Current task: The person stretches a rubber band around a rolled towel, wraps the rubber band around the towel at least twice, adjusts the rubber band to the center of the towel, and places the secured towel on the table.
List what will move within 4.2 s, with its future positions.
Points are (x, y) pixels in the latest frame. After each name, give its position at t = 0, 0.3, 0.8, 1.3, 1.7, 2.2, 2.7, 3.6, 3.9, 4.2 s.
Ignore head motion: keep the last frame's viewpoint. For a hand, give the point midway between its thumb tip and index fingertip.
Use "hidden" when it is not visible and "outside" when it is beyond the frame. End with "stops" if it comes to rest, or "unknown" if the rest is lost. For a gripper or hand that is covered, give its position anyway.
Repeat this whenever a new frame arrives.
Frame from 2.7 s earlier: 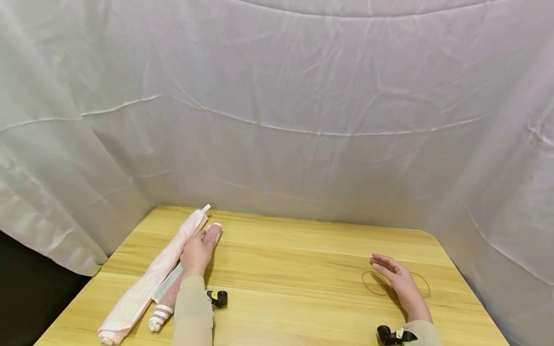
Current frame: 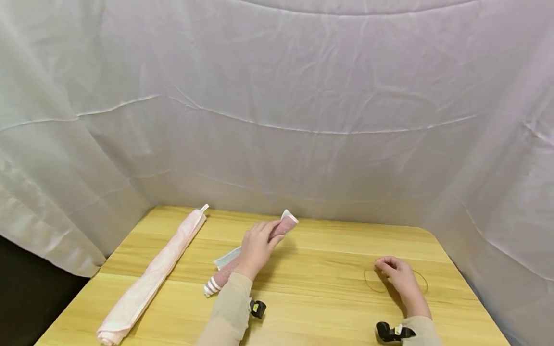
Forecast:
dark pink rolled towel with white stripes: (248, 254) (248, 254) (253, 255) (266, 258) (277, 262) (281, 262) (285, 265) (284, 260) (281, 260) (271, 256)
thin tan rubber band: (377, 278) (378, 272) (381, 252) (373, 255) (353, 252) (345, 248) (338, 245) (318, 248) (314, 253) (308, 251)
left hand: (284, 229) (284, 228) (289, 229) (303, 238) (314, 245) (318, 249) (325, 257) (316, 246) (312, 242) (300, 235)
right hand: (378, 262) (381, 255) (390, 243) (375, 241) (360, 242) (348, 239) (333, 242) (319, 249) (317, 252) (312, 265)

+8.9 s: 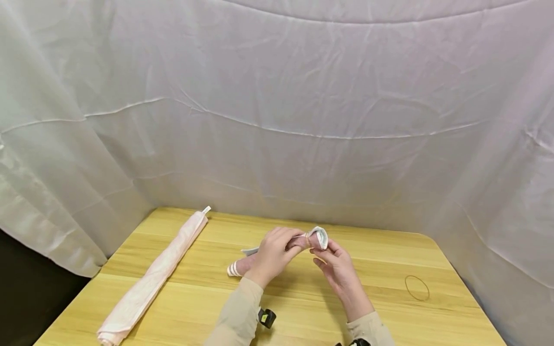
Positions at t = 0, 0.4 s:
dark pink rolled towel with white stripes: (279, 255) (293, 250)
right hand: (318, 246) (301, 257)

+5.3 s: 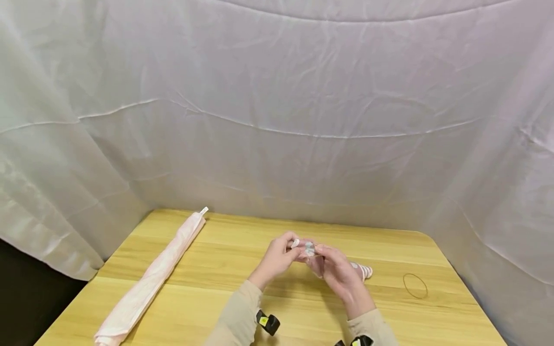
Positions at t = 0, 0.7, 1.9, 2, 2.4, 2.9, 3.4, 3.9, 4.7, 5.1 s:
thin tan rubber band: (312, 251) (318, 249) (313, 248) (311, 248) (308, 247) (309, 247) (317, 249) (319, 250) (332, 250) (324, 249)
left hand: (304, 249) (304, 237) (309, 246) (307, 246) (302, 247) (306, 248) (311, 251) (315, 254) (305, 248) (301, 244)
right hand: (316, 248) (325, 252) (323, 245) (322, 246) (316, 247) (311, 249) (320, 246) (321, 249) (334, 245) (323, 245)

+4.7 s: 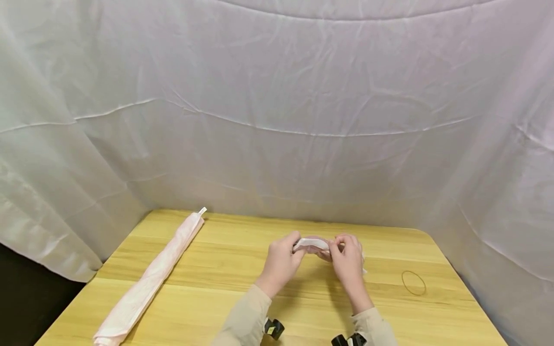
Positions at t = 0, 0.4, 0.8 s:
thin tan rubber band: (330, 248) (323, 248) (315, 249)
right hand: (332, 244) (321, 244) (318, 249)

